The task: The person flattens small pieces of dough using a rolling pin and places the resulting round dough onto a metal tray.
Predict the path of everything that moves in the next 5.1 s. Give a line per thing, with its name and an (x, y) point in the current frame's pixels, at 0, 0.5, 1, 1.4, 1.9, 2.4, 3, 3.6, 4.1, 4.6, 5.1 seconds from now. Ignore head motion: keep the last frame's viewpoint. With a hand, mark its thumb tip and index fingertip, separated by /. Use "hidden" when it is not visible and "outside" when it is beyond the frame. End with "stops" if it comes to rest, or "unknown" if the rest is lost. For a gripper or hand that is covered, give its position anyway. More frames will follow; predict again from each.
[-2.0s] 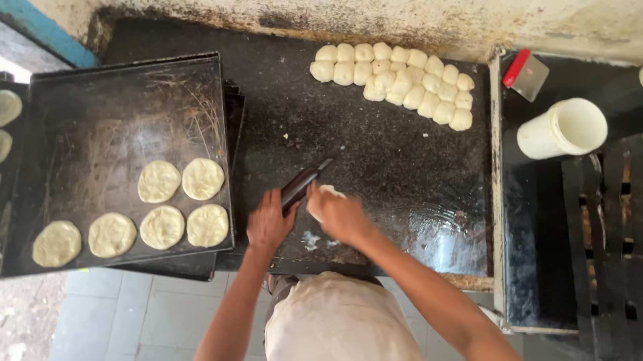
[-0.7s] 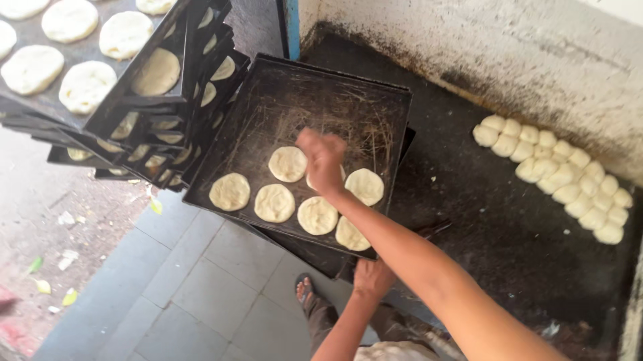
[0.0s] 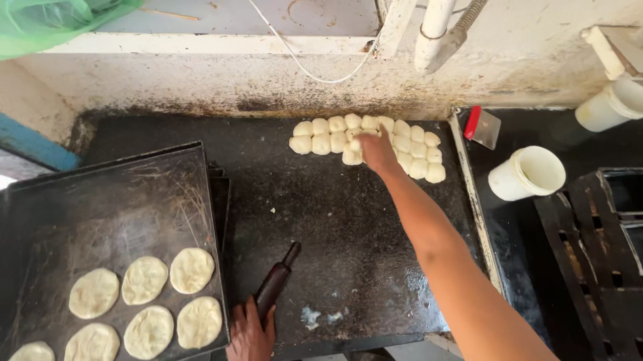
dark wooden rolling pin: (272, 286) (262, 275) (260, 273) (290, 267) (252, 278) (255, 279) (257, 280) (261, 267) (265, 263) (265, 266) (306, 286)
small dough piece: (360, 142) (314, 235) (306, 272) (304, 272) (296, 274) outside (7, 322) stops
small dough piece: hidden hidden hidden hidden hidden hidden (281, 203) (329, 247) (312, 257) (316, 264) (315, 276)
left hand: (272, 309)/(250, 299) (263, 301)/(242, 294) (266, 293)/(244, 287) (290, 264)/(267, 254) (266, 301)/(245, 300) (278, 286)/(272, 273) (260, 305)/(240, 296) (269, 287)/(245, 285) (267, 288)/(245, 279) (271, 290)/(249, 284) (305, 288)/(284, 273)
right hand: (363, 145)/(354, 133) (323, 246)/(314, 227) (282, 312)/(289, 267) (306, 230)/(300, 224) (305, 275)/(302, 261) (17, 306)/(1, 309) (282, 204)/(282, 199) (335, 260)/(327, 241) (320, 260)/(307, 243) (304, 305)/(305, 265) (325, 247)/(321, 243)

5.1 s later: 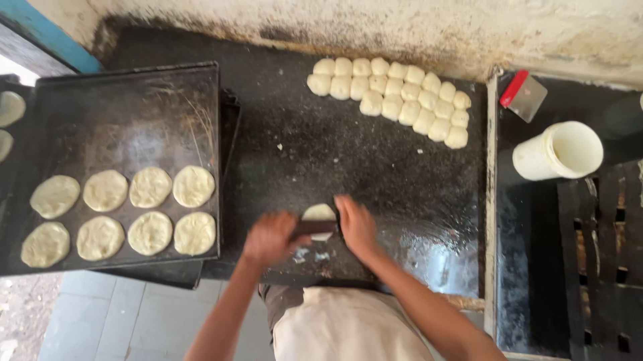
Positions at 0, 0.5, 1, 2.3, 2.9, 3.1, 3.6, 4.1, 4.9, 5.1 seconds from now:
dark wooden rolling pin: (309, 228) (271, 203) (289, 211) hidden (291, 195) (292, 197) (300, 210) (301, 253) (274, 236) (275, 229)
small dough piece: (320, 221) (313, 211) (185, 129) hidden (192, 142) stops
small dough piece: (456, 137) (456, 137) (456, 137) (360, 204) (332, 231) (325, 198) (319, 230) (319, 230) (155, 146) (149, 141)
left hand: (308, 230)/(291, 211) (278, 226)/(259, 219) (285, 229)/(270, 212) (329, 199)/(315, 178) (288, 214)/(276, 193) (284, 218)/(271, 198) (294, 224)/(274, 211) (302, 271)/(292, 242) (275, 239)/(258, 223) (275, 241)/(259, 221)
right hand: (336, 197)/(334, 192) (319, 201)/(327, 189) (202, 140)/(186, 137) (363, 213)/(365, 196) (336, 235)/(343, 212) (335, 212)/(325, 191) (332, 211)/(332, 203) (341, 221)/(345, 209) (169, 134)/(145, 127) (208, 169)/(198, 158)

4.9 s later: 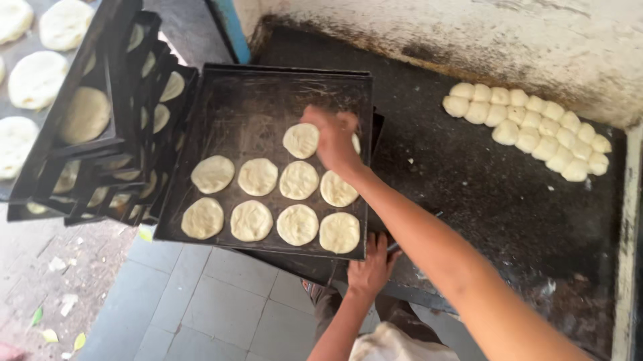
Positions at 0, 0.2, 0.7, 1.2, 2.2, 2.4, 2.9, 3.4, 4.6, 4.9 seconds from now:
dark wooden rolling pin: (395, 247) (397, 240) (404, 224) (410, 224) (437, 251) (394, 231) (390, 241) (394, 223) (408, 225) (438, 248)
small dough piece: (575, 170) (585, 166) (608, 156) (489, 201) (450, 244) (449, 243) (265, 123) (270, 127) stops
small dough piece: (560, 159) (560, 159) (560, 159) (560, 159) (560, 159) (560, 159) (560, 159) (560, 159) (463, 239) (448, 251)
left hand: (395, 250)/(380, 230) (392, 252)/(374, 228) (406, 239)/(381, 230) (408, 244)/(387, 233) (434, 260)/(426, 227) (400, 252)/(381, 237) (390, 247)/(372, 230) (390, 243)/(371, 226) (408, 243)/(387, 231) (429, 249)/(411, 229)
right hand: (321, 131)/(303, 121) (357, 171)/(351, 160) (604, 169)/(614, 154) (489, 221)/(479, 201) (469, 238)/(467, 230) (455, 233)/(470, 217) (275, 136)/(275, 133) (461, 170)/(461, 164) (441, 266)/(464, 232) (477, 230)/(476, 221)

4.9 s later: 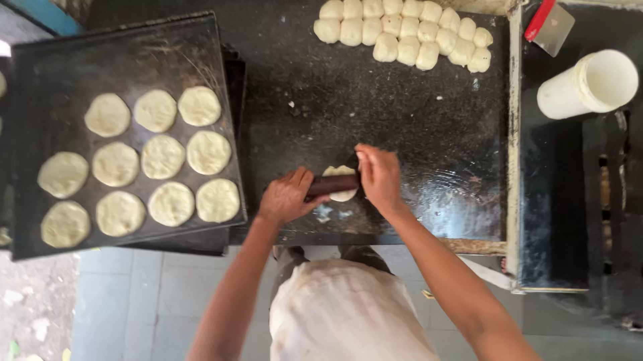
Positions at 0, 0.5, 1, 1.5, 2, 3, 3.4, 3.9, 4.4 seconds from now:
dark wooden rolling pin: (327, 185) (300, 186) (302, 184) (304, 183) (306, 181) (320, 157) (349, 162) (293, 162) (303, 162)
small dough piece: (340, 183) (339, 181) (122, 133) (76, 128) stops
small dough piece: (427, 56) (427, 56) (427, 56) (444, 55) (461, 53) (361, 172) (356, 177) (334, 178) (201, 62)
left hand: (321, 187)/(302, 173) (313, 203)/(291, 191) (299, 196)/(284, 183) (320, 202)/(309, 179) (306, 198)/(283, 188) (316, 169)/(295, 162) (349, 164)/(325, 148) (291, 181)/(270, 171) (302, 183)/(285, 171)
right hand: (354, 156)/(353, 148) (348, 166)/(354, 149) (131, 131)/(138, 128) (189, 134)/(188, 128) (456, 64)/(453, 48) (343, 193)/(350, 161) (379, 141)/(377, 136) (320, 171)/(318, 170) (214, 34)/(201, 38)

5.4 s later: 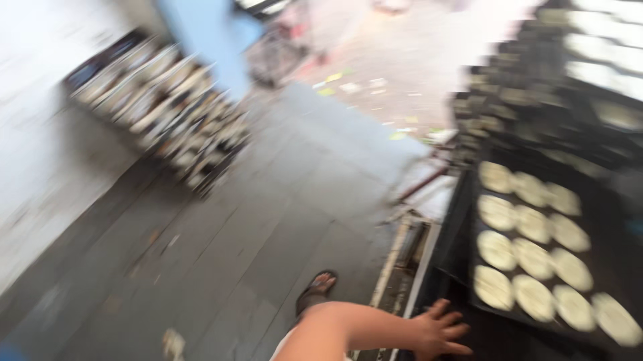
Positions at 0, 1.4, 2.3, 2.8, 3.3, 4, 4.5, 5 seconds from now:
dark wooden rolling pin: hidden (421, 349) outside (434, 335) (433, 340) (434, 348) outside (425, 324)
left hand: outside/(468, 354) (412, 342)/(441, 340) (395, 337)/(418, 333) (408, 315)/(428, 306) (407, 313)/(428, 306) (411, 329)/(441, 323) outside (406, 323)/(418, 302)
right hand: (459, 335)/(488, 334) (377, 342)/outside outside outside outside outside outside outside

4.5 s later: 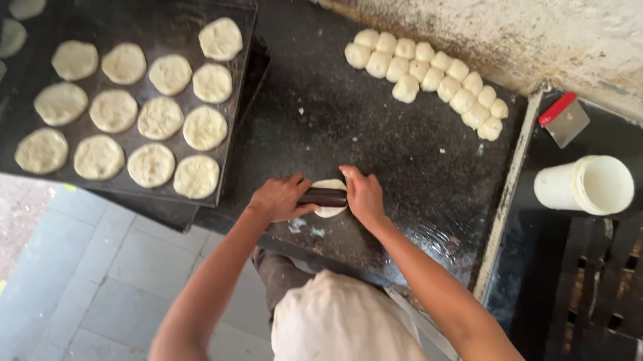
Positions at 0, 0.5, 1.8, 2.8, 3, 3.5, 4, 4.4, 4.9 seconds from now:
dark wooden rolling pin: (318, 197) (269, 180) (280, 180) (312, 181) (329, 189) (280, 168) (295, 180) (306, 188) (281, 161)
small dough piece: (329, 199) (311, 196) (169, 31) stops
small dough piece: (406, 89) (406, 89) (378, 90) (332, 201) (332, 201) (312, 193) (96, 11) (115, 17) (115, 17)
small dough piece: (357, 55) (357, 55) (357, 55) (357, 55) (357, 55) (357, 55) (357, 55) (357, 55) (337, 166)
left hand: (317, 204)/(308, 179) (271, 199)/(250, 188) (274, 198)/(256, 184) (307, 195)/(289, 177) (328, 186)/(312, 165) (269, 184)/(252, 168) (288, 198)/(282, 177) (287, 218)/(288, 195) (275, 184)/(259, 168)
right hand: (346, 174)/(341, 164) (320, 192)/(329, 185) (397, 112)/(394, 94) (351, 182)/(349, 171) (358, 162)/(357, 157) (320, 191)/(318, 183) (136, 10)/(114, 3) (286, 48)/(282, 24) (342, 187)/(339, 162)

